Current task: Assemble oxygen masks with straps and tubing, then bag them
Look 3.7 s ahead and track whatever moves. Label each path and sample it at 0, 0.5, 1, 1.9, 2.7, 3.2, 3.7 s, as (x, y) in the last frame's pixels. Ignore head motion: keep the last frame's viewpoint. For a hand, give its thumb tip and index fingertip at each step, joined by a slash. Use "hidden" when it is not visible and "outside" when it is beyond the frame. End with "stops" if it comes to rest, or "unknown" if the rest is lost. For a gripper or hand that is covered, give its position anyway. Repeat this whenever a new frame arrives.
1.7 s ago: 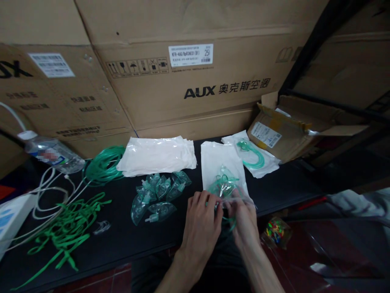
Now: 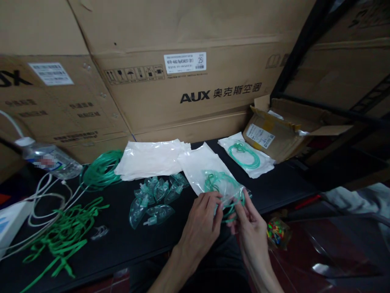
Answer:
green oxygen mask with coiled tubing: (222, 190) (217, 186) (207, 184) (210, 183) (209, 184) (227, 189) (223, 189)
white and clear packaging pouch: (211, 174) (206, 174) (202, 175) (207, 178) (208, 181) (233, 198) (229, 199)
left hand: (219, 205)/(223, 208) (219, 194)/(222, 188) (230, 193)/(233, 186) (232, 197)/(234, 194) (228, 210)/(230, 208) (235, 235)/(239, 236) (203, 205)/(192, 194)
right hand: (234, 201)/(241, 190) (227, 200)/(230, 197) (221, 205)/(219, 201) (231, 211)/(231, 199) (225, 209)/(227, 200) (226, 205)/(221, 198) (284, 208)/(272, 216)

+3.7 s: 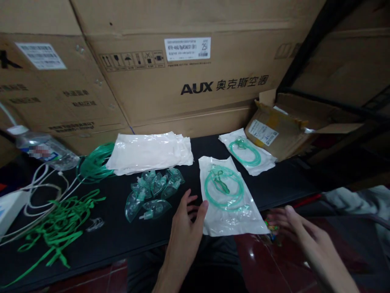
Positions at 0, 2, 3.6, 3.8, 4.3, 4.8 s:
green oxygen mask with coiled tubing: (223, 186) (235, 146) hidden (233, 157) stops
white and clear packaging pouch: (229, 196) (240, 144) (237, 157) stops
clear green oxygen mask: (159, 184) (159, 184) (159, 184) (159, 184) (166, 188) (179, 177)
left hand: (202, 202)/(191, 190) (238, 177)/(235, 176) unknown
right hand: (285, 208)/(272, 216) (235, 141)/(236, 134) (177, 199)/(156, 195) (180, 190)/(156, 191) (172, 195)/(157, 185) (180, 174)/(174, 171)

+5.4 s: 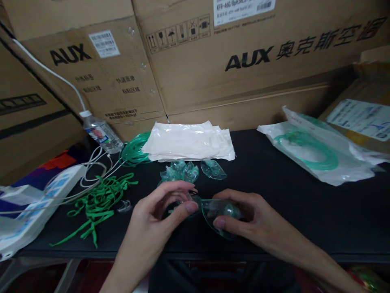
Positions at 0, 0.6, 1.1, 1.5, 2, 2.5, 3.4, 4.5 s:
clear green oxygen mask: (221, 216) (231, 230) (232, 234) (233, 237) (232, 243) (234, 240) (238, 250) (249, 281)
small metal nose clip: (195, 196) (214, 214) (213, 217) (215, 223) (212, 229) (213, 231) (215, 234) (219, 252)
left hand: (193, 201)/(190, 190) (213, 216)/(217, 209) (217, 222)/(221, 213) (217, 229)/(218, 217) (216, 230)/(212, 219) unknown
right hand: (208, 223)/(211, 217) (219, 223)/(225, 234) (216, 218)/(223, 235) (219, 221)/(225, 240) (217, 233)/(226, 246) (216, 224)/(226, 243) (217, 232)/(228, 254) (233, 264)/outside

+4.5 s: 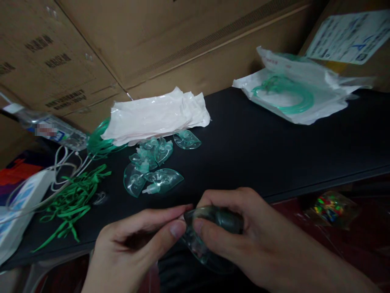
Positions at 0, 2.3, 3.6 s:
clear green oxygen mask: (211, 236) (211, 287) (210, 280)
small metal nose clip: (183, 218) (180, 253) (185, 239)
left hand: (187, 222)/(181, 214) (189, 262)/(182, 248) (187, 234)/(187, 233)
right hand: (193, 226)/(202, 250) (188, 263)/outside outside/(196, 255)

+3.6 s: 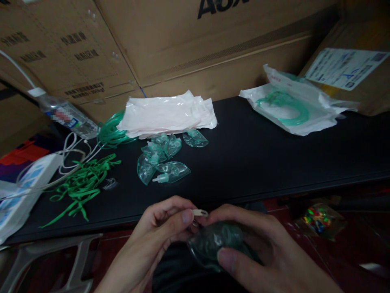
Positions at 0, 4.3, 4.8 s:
clear green oxygen mask: (218, 244) hidden (237, 259)
small metal nose clip: (199, 213) hidden (218, 250)

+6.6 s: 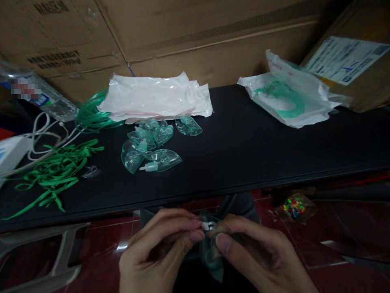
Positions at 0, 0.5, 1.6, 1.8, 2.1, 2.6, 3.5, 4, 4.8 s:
clear green oxygen mask: (213, 246) (214, 248) (213, 256) (214, 254) (216, 250) (215, 241) (222, 254) (219, 253) (219, 243)
small metal nose clip: (207, 225) (208, 226) (206, 239) (206, 236) (211, 232) (213, 229) (220, 239) (218, 237) (218, 236)
left hand: (199, 226)/(199, 227) (200, 229)/(203, 229) (201, 227)/(199, 239) (200, 227)/(199, 236) (206, 229)/(204, 233) (215, 228)/(205, 227) (217, 231)/(210, 224) (215, 229)/(212, 235) (215, 229)/(211, 226)

